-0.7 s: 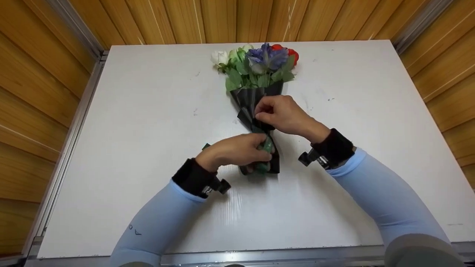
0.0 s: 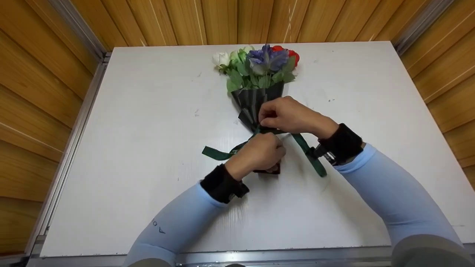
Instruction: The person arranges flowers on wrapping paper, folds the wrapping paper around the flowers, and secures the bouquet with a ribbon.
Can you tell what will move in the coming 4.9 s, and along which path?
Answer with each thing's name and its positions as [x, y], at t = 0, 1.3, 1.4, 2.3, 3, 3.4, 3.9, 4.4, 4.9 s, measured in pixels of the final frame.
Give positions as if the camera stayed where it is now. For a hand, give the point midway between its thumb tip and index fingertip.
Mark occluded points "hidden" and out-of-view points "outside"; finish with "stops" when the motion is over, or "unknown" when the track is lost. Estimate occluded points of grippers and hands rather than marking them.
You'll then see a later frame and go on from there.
dark green ribbon: [260, 131] [263, 126] [263, 128] [263, 127] [266, 130] [263, 129] [261, 130] [259, 130] [274, 132]
left hand: [280, 154] [271, 130] [271, 133] [261, 123] [261, 131] [256, 130] [238, 137] [232, 128] [275, 132]
right hand: [265, 126] [272, 128] [273, 126] [280, 128] [282, 131] [276, 135] [287, 134] [291, 132] [286, 139]

